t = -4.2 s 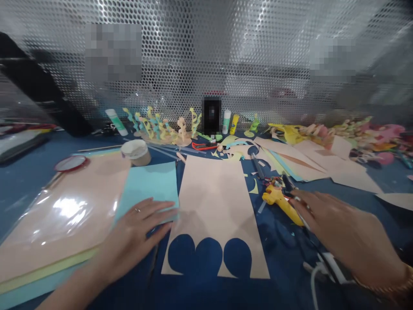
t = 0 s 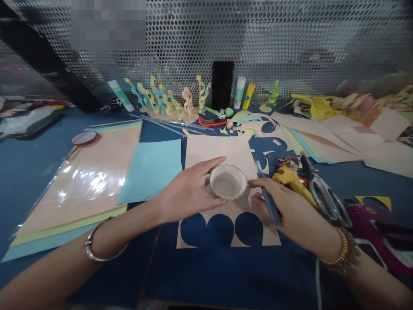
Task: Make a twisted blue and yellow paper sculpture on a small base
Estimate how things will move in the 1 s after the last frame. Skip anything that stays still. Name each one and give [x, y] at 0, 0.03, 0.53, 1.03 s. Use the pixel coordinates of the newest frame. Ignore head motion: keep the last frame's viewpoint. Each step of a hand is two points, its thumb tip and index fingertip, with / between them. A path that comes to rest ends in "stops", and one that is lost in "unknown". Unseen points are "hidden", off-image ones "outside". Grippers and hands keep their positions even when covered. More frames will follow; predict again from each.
white paper cup: [228, 183] [224, 181] [194, 190] [194, 190]
blue-grey craft knife: [268, 198] [267, 199] [259, 212] [252, 220]
small light blue paper sheet: [154, 170] [154, 170] [154, 170] [145, 169]
left hand: [225, 199]/[225, 156] [221, 198]/[220, 155] [189, 208]/[188, 161] [172, 188]/[181, 169]
right hand: [258, 198]/[249, 186] [257, 200]/[248, 188] [250, 213]/[239, 204] [246, 229]/[237, 213]

